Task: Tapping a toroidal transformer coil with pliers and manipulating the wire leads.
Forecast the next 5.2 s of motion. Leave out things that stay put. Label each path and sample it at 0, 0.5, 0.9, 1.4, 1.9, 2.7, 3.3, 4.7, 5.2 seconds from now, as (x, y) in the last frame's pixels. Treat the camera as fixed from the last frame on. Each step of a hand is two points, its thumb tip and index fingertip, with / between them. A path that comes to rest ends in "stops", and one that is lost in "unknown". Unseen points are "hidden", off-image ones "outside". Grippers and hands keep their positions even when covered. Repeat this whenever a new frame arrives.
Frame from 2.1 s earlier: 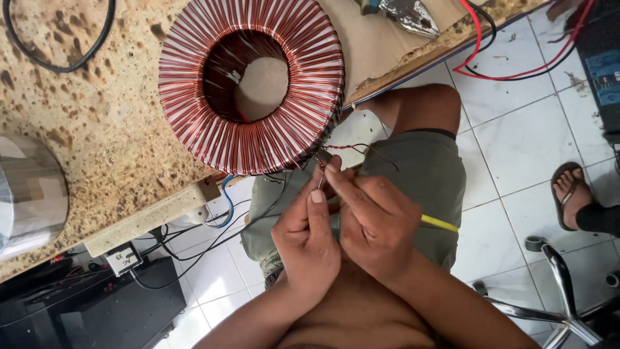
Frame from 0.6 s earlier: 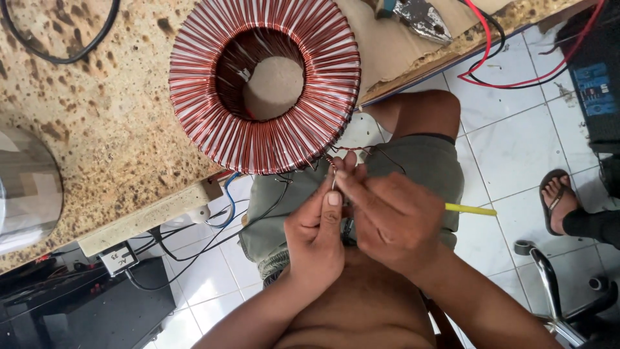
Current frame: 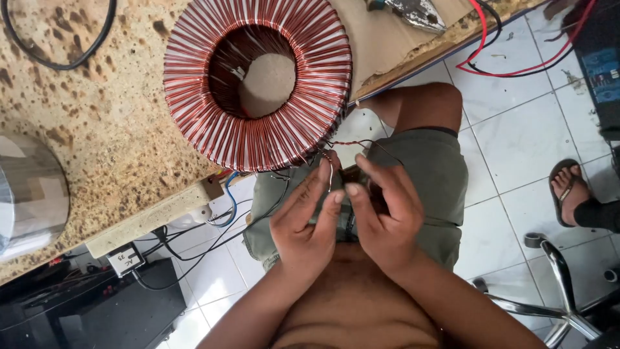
yellow-handled knife: (353, 173) (344, 178) (331, 195) (333, 190) (337, 177) (416, 215) (335, 181) (476, 150) (383, 174)
twisted copper wire lead: (330, 171) (332, 169) (331, 170) (331, 168) (332, 167) (320, 169) (323, 167) (343, 172) (337, 160)
left hand: (339, 194)/(325, 166) (326, 188)/(327, 161) (325, 187)/(330, 161) (323, 186)/(327, 160) (327, 188)/(328, 159) (317, 189)/(322, 160) (313, 169)/(341, 163) (335, 170)/(346, 166) (335, 168)/(350, 164)
right hand: (356, 181)/(359, 156) (350, 188)/(331, 184) (338, 188)/(326, 192) (337, 187)/(329, 196) (341, 186)/(327, 194) (340, 189)/(328, 185) (341, 186)/(345, 189) (367, 231)/(407, 214) (361, 165)/(370, 168)

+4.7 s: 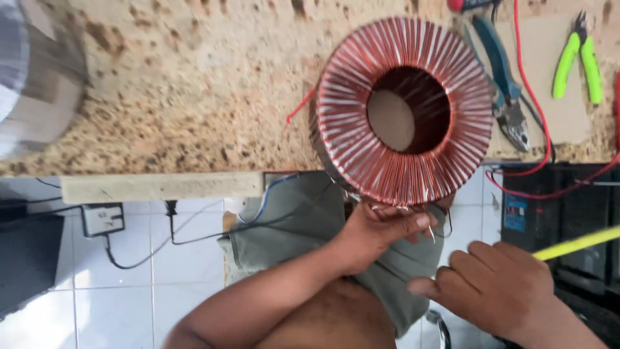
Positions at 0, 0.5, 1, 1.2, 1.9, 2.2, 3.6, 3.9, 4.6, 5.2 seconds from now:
yellow-handled knife: (547, 253) (466, 241) (422, 337) (443, 259) (443, 236) (434, 221) (547, 253) (522, 244) (461, 259) (441, 228)
twisted copper wire lead: (429, 225) (428, 212) (430, 218) (430, 219) (430, 214) (429, 215) (432, 224) (448, 221) (479, 236) (472, 235)
left hand: (426, 220)/(430, 219) (428, 219)/(436, 220) (424, 230)/(431, 219) (427, 232)/(430, 219) (431, 228)/(429, 221) (429, 228)/(429, 225) (438, 236)/(438, 236) (450, 246)/(449, 249) (482, 236)/(470, 224) (482, 234)/(461, 217)
right hand: (413, 281)/(453, 278) (452, 227)/(450, 230) (463, 291)/(449, 270) (445, 268)/(454, 233) (440, 246)/(449, 216) (437, 230)/(438, 211) (464, 233)/(459, 223) (523, 247)/(517, 218) (474, 272)/(446, 266) (439, 241)/(424, 256)

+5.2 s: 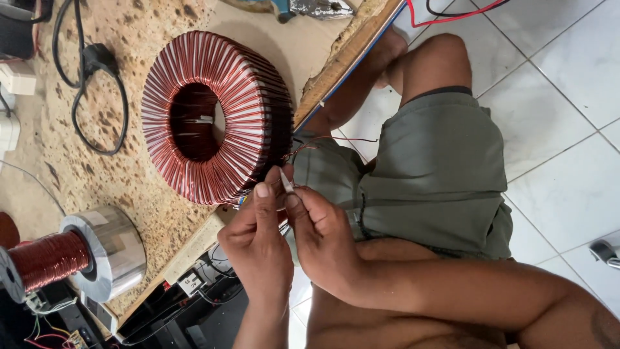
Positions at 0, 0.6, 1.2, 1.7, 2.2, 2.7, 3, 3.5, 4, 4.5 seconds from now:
yellow-handled knife: (288, 184) (283, 205) (290, 191) (282, 198) (289, 191) (282, 217) (321, 213) (312, 205) (309, 153) (284, 150)
twisted copper wire lead: (289, 182) (290, 182) (291, 179) (284, 177) (283, 179) (273, 179) (243, 188) (266, 185) (266, 184) (243, 193)
left hand: (267, 188)/(278, 171) (269, 196)/(282, 175) (269, 197)/(286, 178) (262, 198)/(278, 174) (264, 196)/(280, 172) (248, 203)/(273, 173) (226, 221)/(260, 185) (271, 187)/(283, 191) (276, 182)/(282, 177) (255, 184)/(263, 206)
right hand: (287, 199)/(283, 221) (292, 204)/(291, 224) (290, 207)/(293, 225) (291, 215)/(296, 232) (285, 217)/(297, 237) (288, 215)/(287, 213) (284, 190)/(285, 189) (293, 183)/(318, 175) (298, 177)/(321, 162) (286, 213)/(310, 184)

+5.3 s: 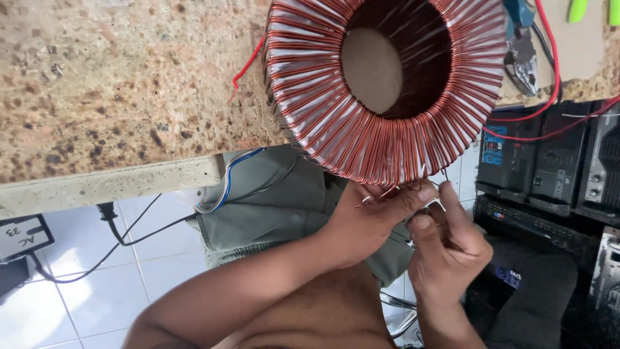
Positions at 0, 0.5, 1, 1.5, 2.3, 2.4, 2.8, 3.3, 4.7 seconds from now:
yellow-handled knife: (426, 212) (431, 209) (412, 256) (432, 267) (598, 268) (608, 263) (580, 235) (429, 216) (522, 207)
left hand: (429, 194)/(425, 197) (432, 194)/(432, 196) (432, 194)/(427, 201) (425, 205)/(427, 204) (425, 218)/(427, 232) (428, 219)/(433, 231) (426, 235)/(424, 255) (424, 214)/(426, 220) (418, 219)/(425, 202)
right hand: (424, 219)/(453, 192) (434, 223)/(449, 200) (478, 238)/(475, 220) (444, 263)/(438, 236) (480, 235)/(447, 214) (492, 228)/(454, 205) (471, 222)/(449, 212) (436, 204)/(434, 202) (457, 207)/(449, 213)

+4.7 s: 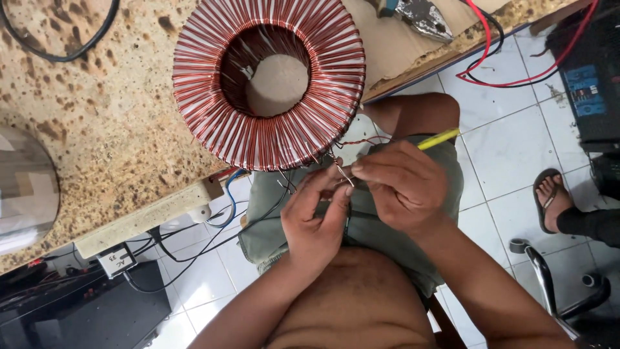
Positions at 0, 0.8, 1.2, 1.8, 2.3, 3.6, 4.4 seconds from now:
yellow-handled knife: (422, 145) (415, 135) (410, 140) (363, 179) (356, 174) (372, 173) (366, 171)
twisted copper wire lead: (342, 172) (342, 170) (342, 172) (346, 170) (346, 173) (349, 171) (355, 173)
left hand: (346, 184)/(341, 168) (357, 179)/(344, 161) (354, 179)/(344, 156) (359, 185)/(340, 161) (354, 184)/(341, 163) (348, 197)/(339, 166) (353, 202)/(347, 167)
right hand: (362, 163)/(350, 170) (359, 177)/(348, 172) (358, 176)/(346, 178) (380, 176)/(377, 175) (355, 173)/(347, 167) (373, 171)/(367, 172) (367, 192)/(359, 193)

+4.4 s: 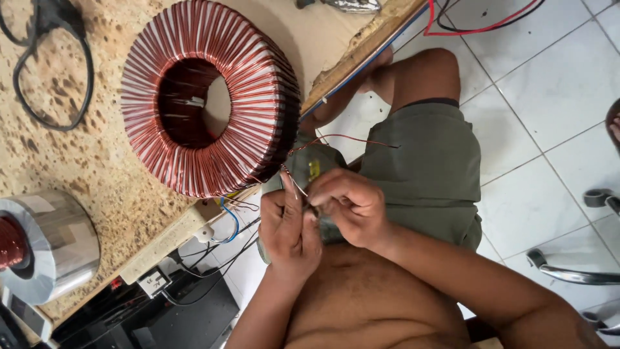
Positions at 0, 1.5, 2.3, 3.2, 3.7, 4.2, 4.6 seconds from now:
yellow-handled knife: (314, 174) (354, 226) (268, 199) (276, 204) (290, 212) (301, 242) (333, 227)
twisted copper wire lead: (294, 181) (285, 218) (263, 193) (286, 179) (297, 176) (283, 184) (286, 182)
left hand: (302, 209)/(288, 176) (278, 205)/(290, 224) (260, 204)/(276, 215) (289, 213)/(297, 184) (303, 219)/(313, 187) (287, 235)/(297, 179) (285, 226)/(301, 171)
right hand: (317, 196)/(311, 198) (351, 222)/(363, 213) (268, 211)/(270, 192) (282, 212)/(274, 203) (278, 205)/(282, 198) (289, 234)/(281, 219) (317, 211)/(303, 198)

